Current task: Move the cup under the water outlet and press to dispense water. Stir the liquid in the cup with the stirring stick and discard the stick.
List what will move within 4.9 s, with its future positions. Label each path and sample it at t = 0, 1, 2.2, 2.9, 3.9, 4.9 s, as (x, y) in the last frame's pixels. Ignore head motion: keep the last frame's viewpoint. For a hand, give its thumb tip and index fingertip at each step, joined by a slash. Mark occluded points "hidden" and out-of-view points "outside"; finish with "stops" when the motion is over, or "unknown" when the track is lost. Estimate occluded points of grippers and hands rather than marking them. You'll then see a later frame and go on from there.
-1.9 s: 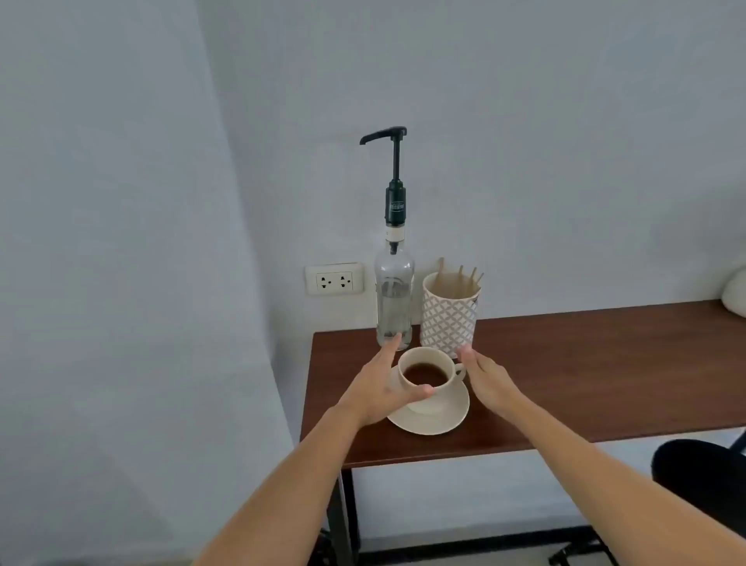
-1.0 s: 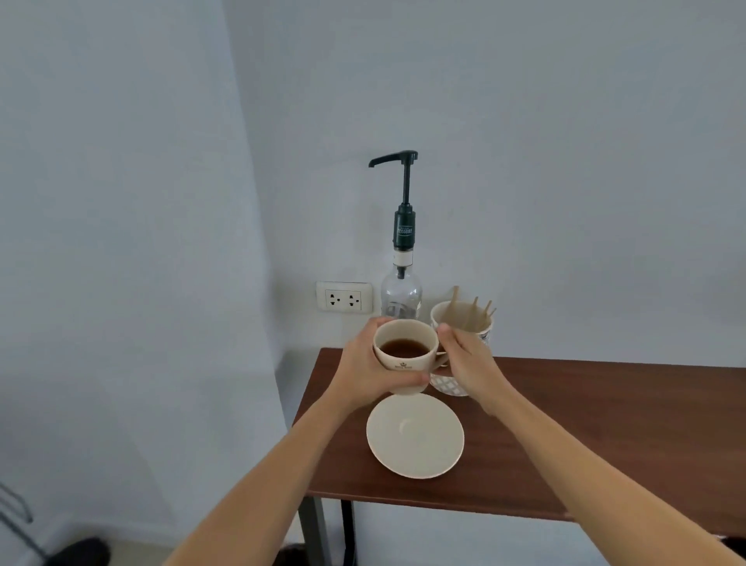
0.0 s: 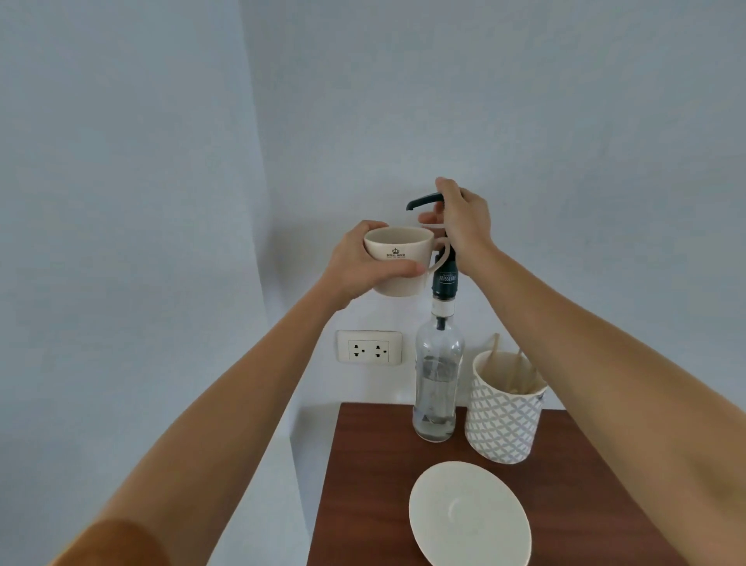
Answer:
white cup with handle: (400, 259) (404, 254) (404, 255) (405, 257) (416, 347) (475, 509)
left hand: (422, 266)/(392, 232) (428, 262)/(406, 229) (426, 264)/(404, 230) (427, 267)/(405, 233) (442, 375)/(414, 315) outside/(470, 467)
right hand: (441, 183)/(436, 208) (441, 199)/(432, 215) (440, 194)/(430, 211) (441, 206)/(433, 225) (466, 302)/(441, 327) (511, 483)/(483, 476)

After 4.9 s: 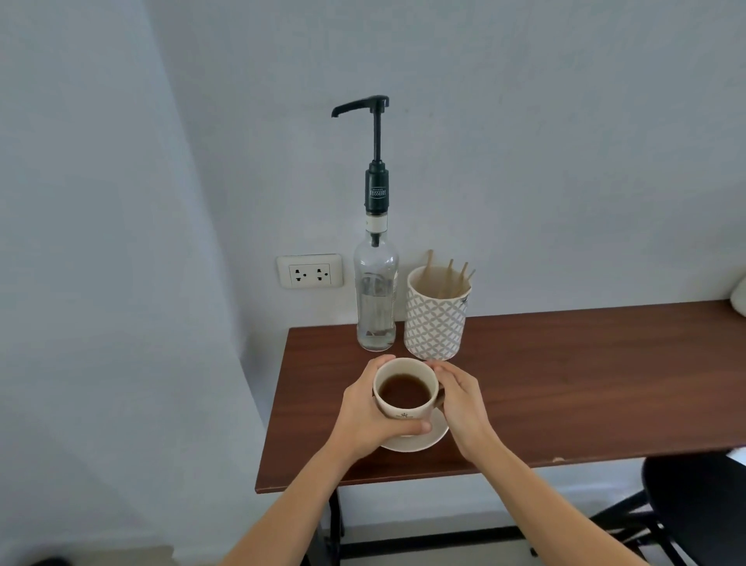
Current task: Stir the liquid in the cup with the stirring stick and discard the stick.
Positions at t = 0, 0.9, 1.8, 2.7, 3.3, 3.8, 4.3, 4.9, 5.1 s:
wooden stirring stick: hidden (457, 281) (411, 365) (418, 350) (404, 351) (426, 355) (406, 348) (450, 342) (462, 341)
right hand: (437, 371)/(414, 368) (467, 258)/(464, 261) (412, 339)/(416, 339) (419, 320)/(419, 324) (409, 327)/(411, 330) (423, 329)/(422, 329) (412, 320)/(412, 323) (464, 317)/(469, 318) (477, 317)/(483, 322)

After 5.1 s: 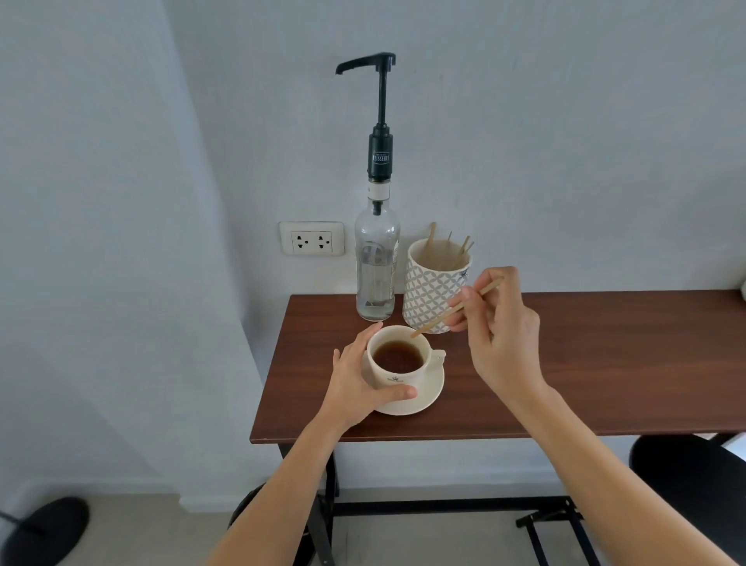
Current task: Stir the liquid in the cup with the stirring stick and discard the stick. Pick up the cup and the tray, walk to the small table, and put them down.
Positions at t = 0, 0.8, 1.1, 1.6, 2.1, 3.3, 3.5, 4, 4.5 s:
white cup with handle: (399, 358) (399, 358) (399, 358) (399, 358) (399, 358) (399, 358) (399, 358) (399, 365) (408, 396)
white saucer: (403, 384) (403, 384) (403, 384) (403, 384) (403, 384) (403, 384) (400, 384) (397, 390) (405, 420)
wooden stirring stick: (453, 309) (362, 334) (191, 413) (231, 476) hidden hidden hidden hidden hidden
left hand: (420, 386)/(387, 324) (170, 343)/(181, 336) (134, 366)/(131, 363) (185, 340)/(144, 346) (179, 339)/(142, 345) (391, 364)/(371, 318) (393, 384)/(366, 329) (385, 404)/(359, 351) (394, 444)/(362, 378)
right hand: (470, 287)/(475, 290) (404, 312)/(402, 314) (220, 397)/(210, 400) (239, 472)/(254, 459) (214, 474)/(220, 460) (393, 375)/(421, 333) (408, 382)/(449, 343) (421, 408)/(429, 392) (412, 447)/(443, 399)

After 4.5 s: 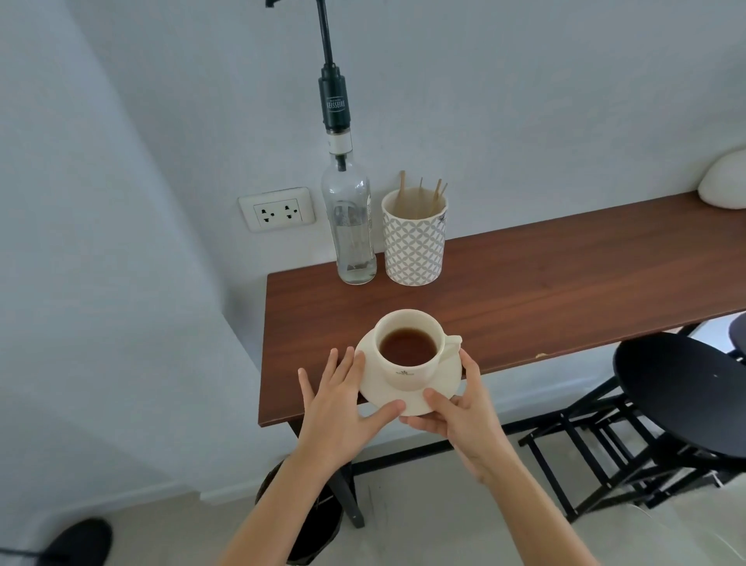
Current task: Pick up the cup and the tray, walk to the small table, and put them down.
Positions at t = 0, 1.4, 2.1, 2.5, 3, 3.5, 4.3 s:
white saucer: (408, 373) outside hidden hidden hidden hidden hidden

